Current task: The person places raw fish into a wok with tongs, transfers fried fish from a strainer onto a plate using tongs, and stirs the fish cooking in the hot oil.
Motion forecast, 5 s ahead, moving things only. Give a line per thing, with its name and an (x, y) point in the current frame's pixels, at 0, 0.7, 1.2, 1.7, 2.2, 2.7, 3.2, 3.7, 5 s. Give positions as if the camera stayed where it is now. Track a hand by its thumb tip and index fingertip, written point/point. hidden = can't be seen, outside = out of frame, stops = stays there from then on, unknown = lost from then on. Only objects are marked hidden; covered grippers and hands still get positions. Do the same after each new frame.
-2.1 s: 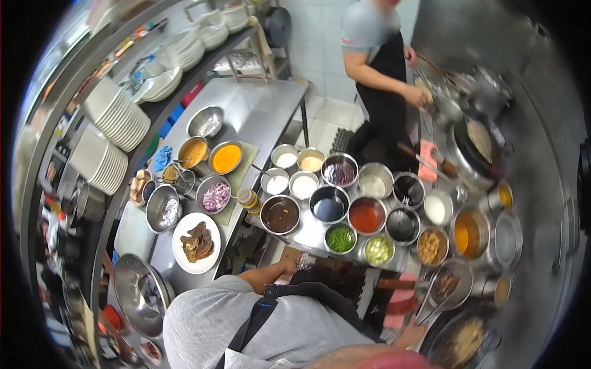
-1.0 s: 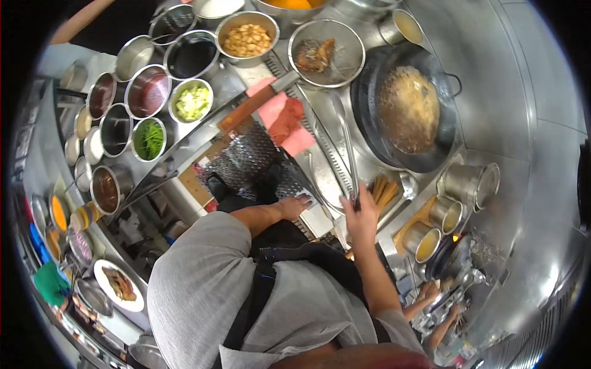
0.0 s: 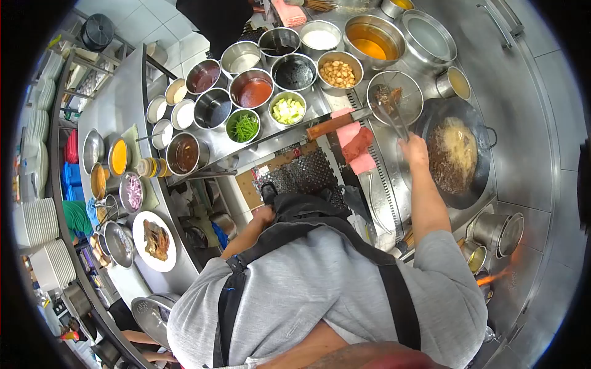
metal tongs: (394, 120) (406, 127) (397, 104) (399, 107) (405, 111) (403, 128) (197, 185) (148, 232) (393, 115)
large fried fish piece: (383, 98) (383, 98) (374, 102) (380, 98) (388, 97) (386, 97) (166, 180) (142, 237) (149, 229)
left hand: (274, 212)/(272, 209) (322, 127)/(319, 132) (326, 128)/(318, 136) (326, 128)/(317, 136) (326, 128)/(319, 135) (312, 134)/(310, 132) (246, 215)/(249, 217) (227, 250)/(228, 250) (253, 186)/(250, 186)
right hand: (400, 140)/(409, 137) (411, 149)/(414, 144) (414, 120)/(414, 119) (420, 124)/(423, 116) (411, 128)/(417, 134) (407, 157)/(405, 159) (228, 194)/(224, 183) (158, 228)/(164, 225) (387, 133)/(392, 138)

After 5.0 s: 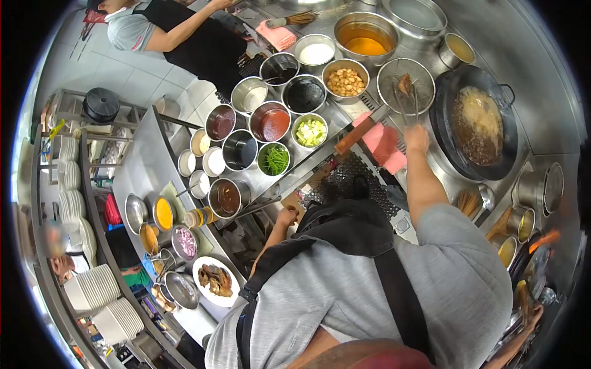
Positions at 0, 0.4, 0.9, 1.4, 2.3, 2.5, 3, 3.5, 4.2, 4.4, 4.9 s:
metal tongs: (409, 107) (414, 111) (415, 113) (294, 159) (215, 281) (230, 258) (296, 203) (392, 195) (388, 108) stops
small fried fish piece: (404, 85) (406, 83) (407, 81) (226, 143) (208, 311) (208, 311) hidden hidden hidden hidden hidden
left hand: (299, 211)/(296, 211) (288, 242)/(286, 240) (286, 217)/(284, 214) (293, 244)/(289, 245) (296, 289)/(301, 289) (289, 277)/(291, 277) (278, 261)/(277, 259) (277, 230)/(277, 227) (291, 247)/(287, 246) (290, 252)/(287, 252) (307, 199)/(303, 196)
right hand: (408, 127)/(415, 130) (414, 131)/(422, 129) (413, 140)/(418, 140) (318, 198)/(314, 179) (215, 278)/(202, 281) (236, 266)/(218, 259) (305, 235)/(306, 210) (387, 233)/(406, 222) (367, 119)/(372, 122) (366, 133)/(373, 127) (455, 257)/(455, 259)

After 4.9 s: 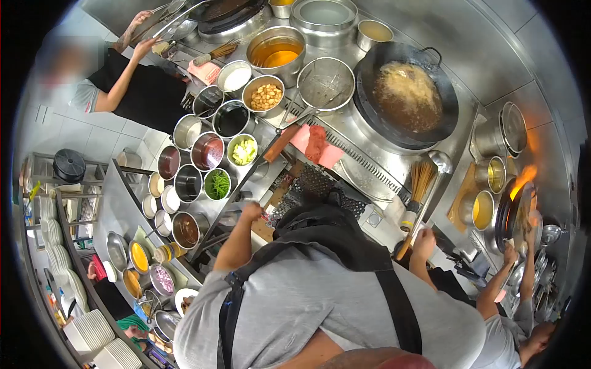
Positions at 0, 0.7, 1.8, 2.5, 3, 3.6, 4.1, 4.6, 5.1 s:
long metal ladle: (428, 201) (454, 193) (429, 138) (436, 111) (422, 104) (428, 121) (432, 135) (428, 121) (424, 110)
pale golden fish piece: (408, 87) (408, 87) (408, 87) (402, 87) (396, 89) (403, 103) (405, 108) (412, 103) (414, 92)
left hand: (261, 215)/(256, 213) (286, 214)/(282, 217) (252, 246)/(252, 247) (259, 256)/(257, 254) (264, 251)/(262, 249) (262, 249)/(262, 247) (259, 245)/(259, 243) (257, 243)/(253, 236) (263, 253)/(261, 249)
right hand: (422, 229)/(423, 231) (431, 222)/(431, 223) (419, 170)/(419, 170) (432, 144)/(433, 144) (432, 137)/(432, 130) (451, 162)/(448, 152) (452, 184)/(452, 174) (436, 170)/(437, 174) (423, 133)/(420, 140)

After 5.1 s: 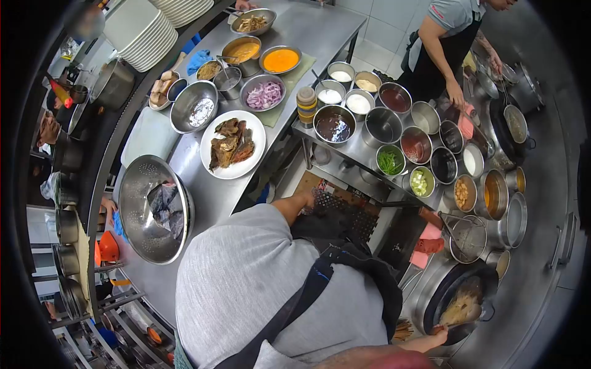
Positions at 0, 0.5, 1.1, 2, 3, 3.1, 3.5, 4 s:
long metal ladle: (461, 321) (464, 317) (460, 335) (454, 329) (460, 336) (458, 335) (447, 338) (444, 329)
pale golden fish piece: (463, 307) (469, 302) (462, 316) (468, 305) (472, 305) (474, 305) (477, 303) (481, 300)
left hand: (310, 206)/(312, 202) (309, 202)/(308, 199) (329, 205)/(325, 202) (320, 200)/(321, 200) (313, 198)/(314, 199) (312, 198)/(314, 199) (330, 207)/(328, 205) (324, 204)/(323, 204)
right hand: (447, 326)/(443, 326) (450, 321)/(449, 322) (440, 338)/(438, 338) (441, 332)/(439, 330) (436, 341)/(437, 341) (431, 344)/(434, 343) (412, 350)/(419, 350) (417, 337)/(419, 338)

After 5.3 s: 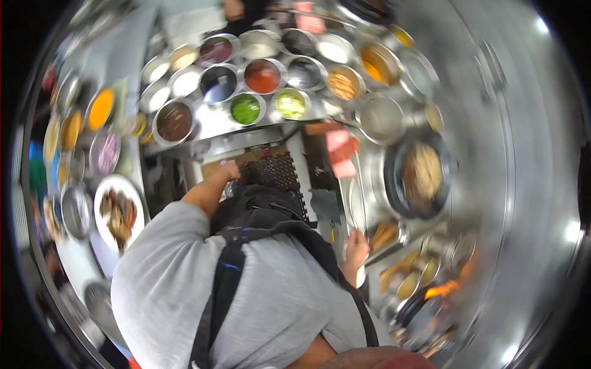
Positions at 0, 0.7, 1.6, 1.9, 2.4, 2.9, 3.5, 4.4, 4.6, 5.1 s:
left hand: (236, 177)/(232, 176) (204, 213)/(206, 218) (200, 250)/(199, 248) (198, 250)/(199, 250) (191, 256)/(195, 256) (186, 251)/(191, 252) (166, 256)/(155, 257) (172, 257)/(149, 261) (171, 258)/(148, 263) (104, 235)/(95, 223)
right hand: (354, 233)/(356, 229) outside (226, 158)/(224, 157) (171, 204)/(169, 200) (269, 152)/(272, 152) (216, 178)/(215, 176) (206, 166)/(206, 165) (194, 176)/(194, 175) (189, 181)/(188, 178) (225, 168)/(226, 166)

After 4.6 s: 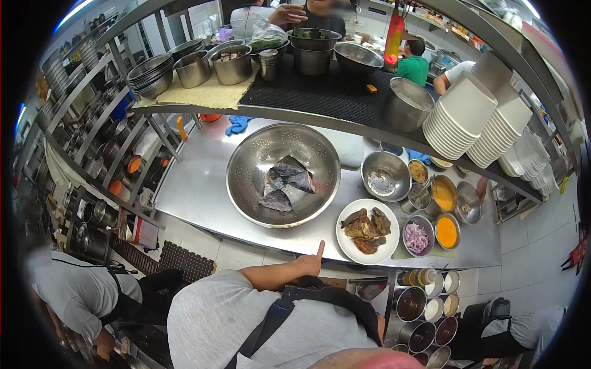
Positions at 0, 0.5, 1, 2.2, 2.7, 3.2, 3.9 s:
left hand: (314, 269)/(319, 241) (389, 257)/(397, 245) (433, 271)/(456, 241) (454, 291)/(488, 295) (360, 123)/(328, 72) (351, 67)/(306, 47) (348, 115)/(347, 101)
right hand: (370, 316)/(371, 314) (363, 340)/(363, 339) outside unknown

